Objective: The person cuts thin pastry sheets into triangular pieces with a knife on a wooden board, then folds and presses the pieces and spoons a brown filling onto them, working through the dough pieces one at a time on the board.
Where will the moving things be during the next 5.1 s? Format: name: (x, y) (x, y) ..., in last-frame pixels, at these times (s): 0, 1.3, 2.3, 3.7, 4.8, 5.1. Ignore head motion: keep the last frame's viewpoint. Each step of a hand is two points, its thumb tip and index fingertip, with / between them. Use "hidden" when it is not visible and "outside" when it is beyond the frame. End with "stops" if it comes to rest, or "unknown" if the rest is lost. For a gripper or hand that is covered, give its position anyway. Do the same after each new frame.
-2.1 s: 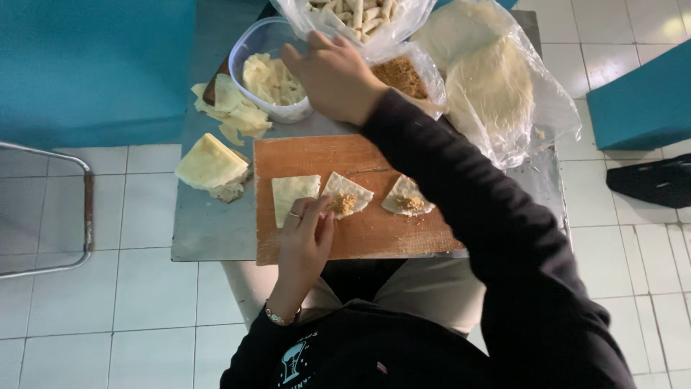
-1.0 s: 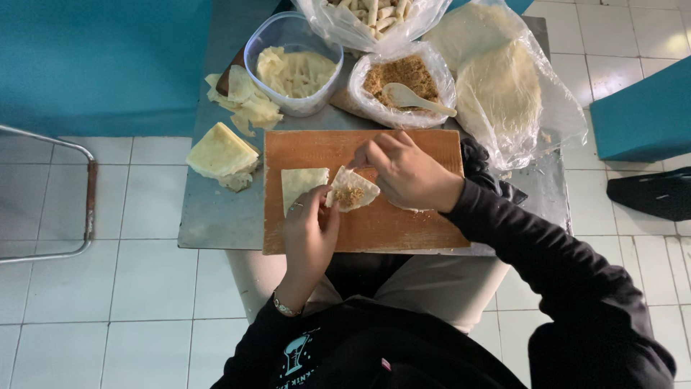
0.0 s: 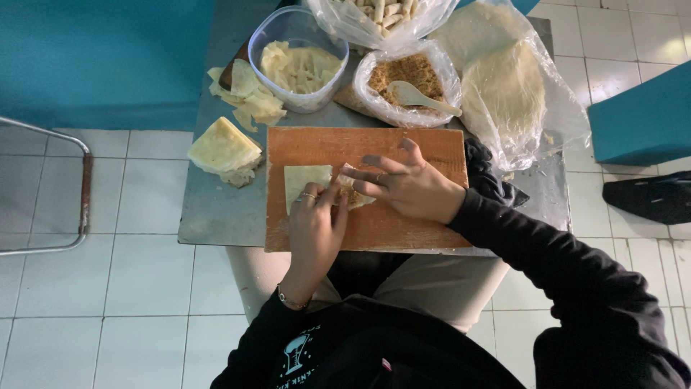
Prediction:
left hand: (344, 198)/(340, 180) (336, 199)/(330, 181) (332, 198)/(330, 182) (331, 193)/(332, 177) (340, 201)/(362, 181) (333, 198)/(360, 179)
right hand: (379, 192)/(348, 179) (441, 194)/(415, 168) (449, 200)/(425, 178) (374, 196)/(384, 186) (364, 202)/(359, 189) (364, 211)/(358, 193)

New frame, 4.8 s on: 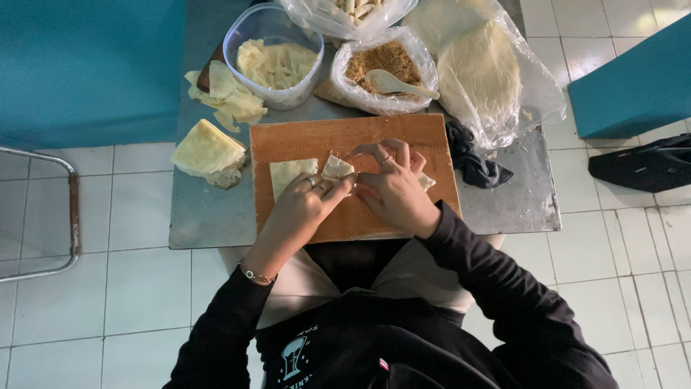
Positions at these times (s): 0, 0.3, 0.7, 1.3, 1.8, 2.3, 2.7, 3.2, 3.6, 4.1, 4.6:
left hand: (331, 196)/(351, 174) (325, 194)/(349, 173) (333, 182)/(336, 177) (332, 182)/(330, 177) (324, 199)/(340, 173) (330, 189)/(334, 171) (338, 191)/(338, 183) (333, 189)/(335, 185) (333, 194)/(336, 184) (327, 191)/(333, 184) (326, 178)/(327, 177)
right hand: (355, 196)/(349, 184) (357, 205)/(348, 187) (353, 190)/(349, 185) (347, 184)/(353, 173) (355, 189)/(352, 180) (355, 191)/(342, 181) (354, 191)/(347, 185) (348, 185)/(352, 175) (354, 185)/(353, 179) (359, 187)/(347, 178) (346, 183)/(349, 172)

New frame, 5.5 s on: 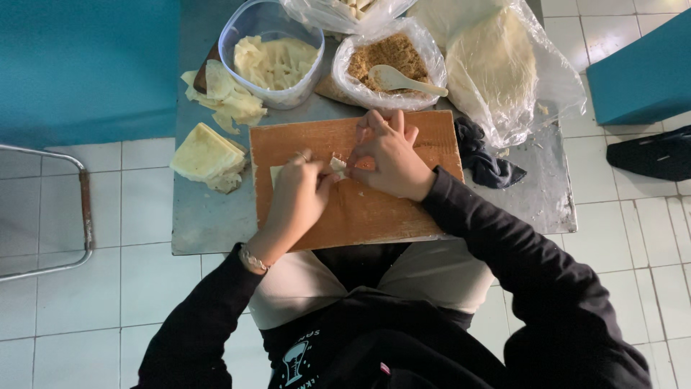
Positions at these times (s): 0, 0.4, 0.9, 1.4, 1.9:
left hand: (333, 181)/(327, 177) (337, 177)/(335, 169) (333, 175)/(329, 174) (336, 171)/(329, 164) (324, 165)/(326, 162)
right hand: (352, 178)/(354, 171) (353, 179)/(349, 174) (347, 175)/(348, 172) (346, 179)/(343, 169) (343, 174)/(336, 166)

